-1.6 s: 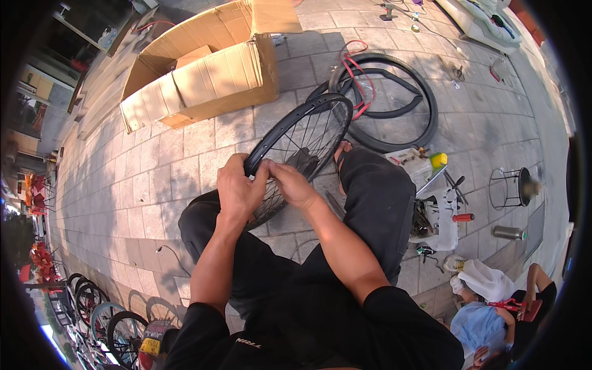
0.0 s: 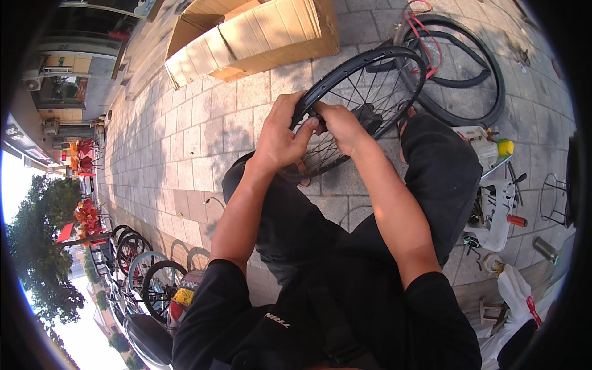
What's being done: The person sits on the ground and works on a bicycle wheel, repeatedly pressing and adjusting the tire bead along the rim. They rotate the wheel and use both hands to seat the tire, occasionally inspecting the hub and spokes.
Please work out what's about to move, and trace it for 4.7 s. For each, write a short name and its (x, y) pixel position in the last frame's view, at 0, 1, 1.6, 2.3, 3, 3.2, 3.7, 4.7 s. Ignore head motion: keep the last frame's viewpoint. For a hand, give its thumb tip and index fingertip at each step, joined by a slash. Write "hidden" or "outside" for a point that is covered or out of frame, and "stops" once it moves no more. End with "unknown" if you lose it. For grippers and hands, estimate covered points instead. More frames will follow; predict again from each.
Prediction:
small round metal spoke wrench: (315, 119) (322, 114) (318, 106) (331, 98) (311, 108) (305, 109) (306, 108) (320, 113)
left hand: (316, 122)/(305, 99) (317, 110)/(303, 94) (316, 107)/(302, 89) (312, 111)/(303, 90) (305, 119)/(299, 91) (301, 117)/(295, 91) (306, 115)/(298, 92) (318, 118)/(306, 90)
right hand: (314, 98)/(307, 118) (327, 102)/(311, 113) (323, 104)/(312, 104) (339, 96)/(338, 103) (318, 107)/(308, 113) (315, 108)/(306, 111) (314, 110)/(307, 108) (326, 112)/(316, 109)

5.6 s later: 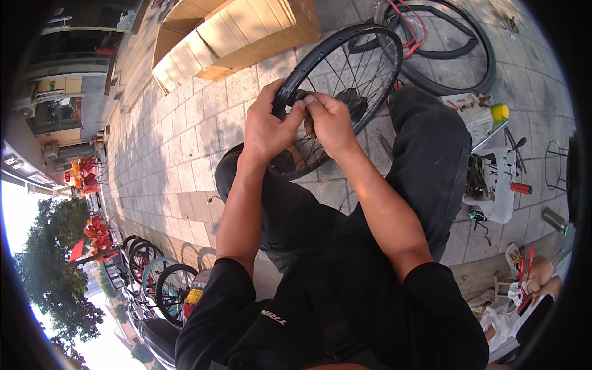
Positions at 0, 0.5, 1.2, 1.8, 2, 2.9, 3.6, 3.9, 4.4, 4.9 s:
black spoked bicycle wheel: (336, 100) (334, 98) (347, 102) (344, 106) (350, 106) (352, 110) (345, 108) (338, 107) (338, 112) (331, 127)
small round metal spoke wrench: (302, 98) (301, 100) (311, 119) hidden hidden hidden hidden hidden hidden hidden
left hand: (300, 105)/(286, 84) (296, 98)/(283, 83) (305, 122)/(295, 100) (287, 134)/(286, 103) (286, 142)/(286, 107) (289, 121)/(279, 111) (296, 143)/(296, 108) (302, 144)/(295, 111) (313, 133)/(300, 115) (326, 116)/(310, 110)
right hand: (309, 97)/(295, 99) (305, 94)/(297, 107) (311, 103)/(315, 120) (300, 115)/(297, 131) (301, 122)/(299, 136) (303, 115)/(300, 134) (305, 119)/(305, 134) (307, 118)/(307, 132) (327, 111)/(326, 123) (334, 103)/(332, 120)

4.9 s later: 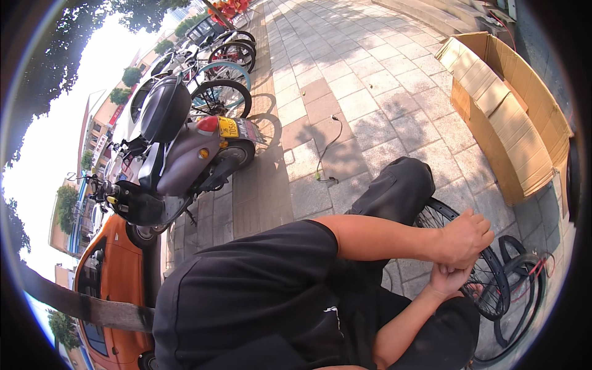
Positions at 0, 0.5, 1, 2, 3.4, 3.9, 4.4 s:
right hand: (477, 255)/(467, 258) (474, 241)/(469, 245) (479, 250)/(470, 261) (481, 256)/(472, 258) (481, 250)/(474, 259) (484, 259)/(474, 265) (479, 249)/(472, 263)

